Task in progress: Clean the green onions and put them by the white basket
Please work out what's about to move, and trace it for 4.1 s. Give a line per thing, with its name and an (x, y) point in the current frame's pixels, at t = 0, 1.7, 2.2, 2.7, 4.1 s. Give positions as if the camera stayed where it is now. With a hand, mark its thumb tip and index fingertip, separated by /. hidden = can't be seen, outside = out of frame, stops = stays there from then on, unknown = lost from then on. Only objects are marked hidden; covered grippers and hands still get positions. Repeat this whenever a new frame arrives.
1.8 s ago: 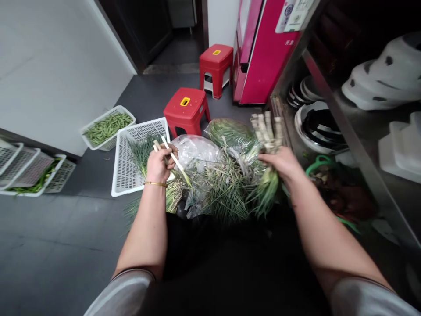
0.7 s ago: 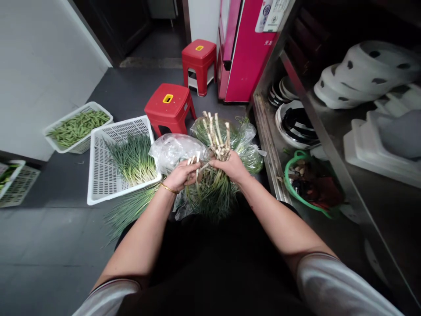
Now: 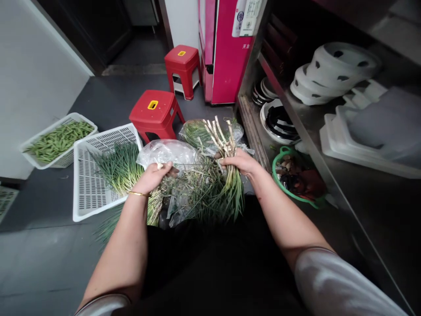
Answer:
bunch of unpeeled green onions: (230, 162) (221, 162) (206, 168) (262, 142) (214, 164)
bunch of peeled green onions: (162, 171) (168, 165) (186, 177) stops
left hand: (176, 167)/(175, 175) (175, 159)/(169, 163) (199, 174)/(196, 171) (195, 182)/(194, 180) (197, 173)/(196, 180)
right hand: (222, 163)/(221, 158) (211, 166)/(213, 161) (196, 172)/(200, 171) (249, 137)/(252, 138) (200, 165)/(205, 163)

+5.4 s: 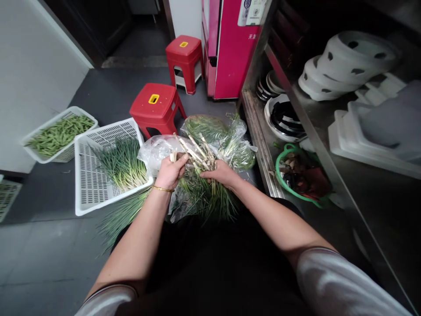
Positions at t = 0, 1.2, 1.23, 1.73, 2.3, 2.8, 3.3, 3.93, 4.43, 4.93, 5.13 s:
bunch of unpeeled green onions: (209, 170) (245, 176) (245, 176) (241, 180) (225, 168) (196, 175) (199, 177) (211, 172) (234, 169) (258, 168) (235, 172)
bunch of peeled green onions: (176, 167) (174, 163) (176, 164) (156, 168) (165, 164) (136, 170) (170, 172) (180, 166) (164, 169) (174, 167) (178, 166)
left hand: (192, 157)/(184, 164) (188, 157)/(186, 152) (190, 159)/(189, 153) (176, 168)/(169, 171) (178, 149)/(182, 151) (138, 148)/(151, 156) (190, 165)/(184, 166) (198, 159)/(194, 160) (181, 167)/(172, 170) unknown
right hand: (197, 176)/(204, 175) (246, 188)/(251, 187) (245, 189)/(250, 188) (244, 190)/(249, 188) (213, 171)/(218, 169) (184, 179)/(187, 176) (186, 184)/(188, 178) (197, 177)/(204, 175) (227, 181)/(233, 177) (252, 178)/(259, 177) (229, 183)/(233, 179)

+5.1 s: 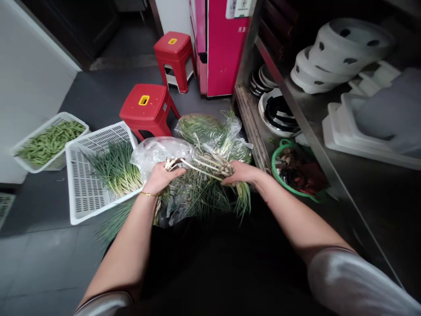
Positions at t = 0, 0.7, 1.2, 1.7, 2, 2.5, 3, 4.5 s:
bunch of unpeeled green onions: (228, 173) (193, 179) (216, 164) (279, 150) (217, 164) (187, 182) (200, 168) (220, 158)
bunch of peeled green onions: (168, 171) (142, 184) (146, 172) (135, 170) (127, 169) (137, 174) (165, 178) (168, 183)
left hand: (188, 171)/(184, 168) (157, 170)/(162, 174) (162, 161)/(157, 166) unknown
right hand: (222, 185)/(227, 180) (182, 186)/(184, 180) (204, 161)/(206, 159) (276, 132)/(284, 136) (206, 167)/(209, 164) (174, 192)/(181, 185) (184, 173)/(191, 172) (204, 155)/(209, 156)

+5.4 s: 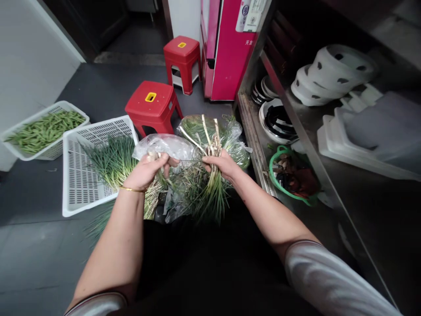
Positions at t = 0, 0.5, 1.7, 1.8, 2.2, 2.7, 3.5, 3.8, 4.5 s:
bunch of unpeeled green onions: (214, 161) (210, 161) (211, 169) (213, 166) (200, 170) (205, 172) (213, 165) (212, 167) (248, 167)
bunch of peeled green onions: (157, 166) (159, 161) (173, 161) (157, 158) (181, 169) (163, 158) (178, 165) (180, 164) (142, 159)
left hand: (178, 156)/(176, 168) (178, 151)/(172, 156) (179, 144)/(178, 154) (166, 138)/(167, 152) (194, 167)/(189, 168) (176, 146)/(171, 150) (196, 161)/(189, 162) (193, 160)/(186, 165) (152, 155)/(148, 157)
right hand: (202, 157)/(208, 157) (198, 159)/(201, 158) (201, 175)/(200, 171) (204, 170)/(200, 164) (188, 176)/(190, 170) (194, 177)/(199, 175) (198, 165)/(203, 166) (199, 172)/(205, 171) (245, 176)/(250, 172)

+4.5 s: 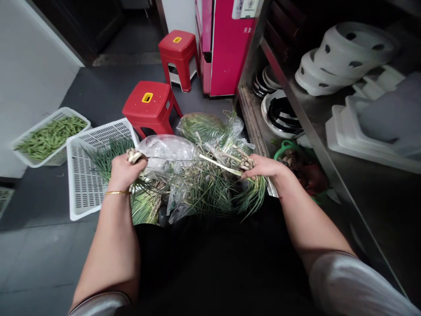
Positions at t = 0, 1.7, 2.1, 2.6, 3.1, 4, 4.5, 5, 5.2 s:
bunch of unpeeled green onions: (247, 169) (245, 150) (202, 166) (200, 171) (211, 165) (208, 173) (251, 170) (206, 174) (196, 176)
bunch of peeled green onions: (136, 167) (170, 178) (188, 180) (142, 179) (150, 168) (174, 176) (140, 168) (175, 170) (163, 174)
left hand: (147, 162)/(142, 164) (186, 180)/(183, 178) (197, 182)/(194, 181) (160, 171)/(168, 167) (166, 158)/(163, 160) (189, 175)/(181, 175) (160, 160)/(153, 161) (193, 164)/(183, 168) (177, 165)/(169, 171)
right hand: (244, 179)/(249, 174) (228, 142)/(231, 140) (190, 170)/(193, 165) (189, 175)/(188, 169) (199, 164)/(201, 162) (194, 179)/(202, 177) (240, 177)/(251, 175) (195, 182)/(202, 180) (187, 184)/(193, 183)

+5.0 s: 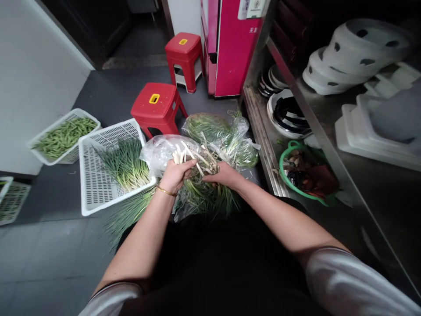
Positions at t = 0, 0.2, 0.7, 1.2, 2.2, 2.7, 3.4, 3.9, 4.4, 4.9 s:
bunch of unpeeled green onions: (212, 172) (202, 174) (215, 166) (265, 152) (207, 171) (208, 172) (221, 164) (201, 173) (203, 175) (211, 166)
bunch of peeled green onions: (182, 168) (171, 171) (182, 178) (185, 178) (193, 186) (171, 170) (159, 164) (168, 174) (166, 172) (182, 170)
left hand: (200, 162)/(190, 165) (184, 163)/(176, 168) (196, 178)/(193, 171) (195, 181)/(191, 179) (202, 193)/(203, 193) (184, 163)/(185, 161) (176, 157)/(169, 159) (186, 170)/(177, 168) (179, 165)/(174, 165) (199, 165)/(190, 166)
right hand: (202, 180)/(208, 177) (194, 181)/(199, 180) (202, 165)/(207, 161) (254, 144)/(256, 143) (196, 174)/(205, 174) (197, 176)/(196, 172) (207, 168)/(209, 166) (186, 178)/(195, 176) (187, 182)/(197, 179) (198, 169)/(207, 169)

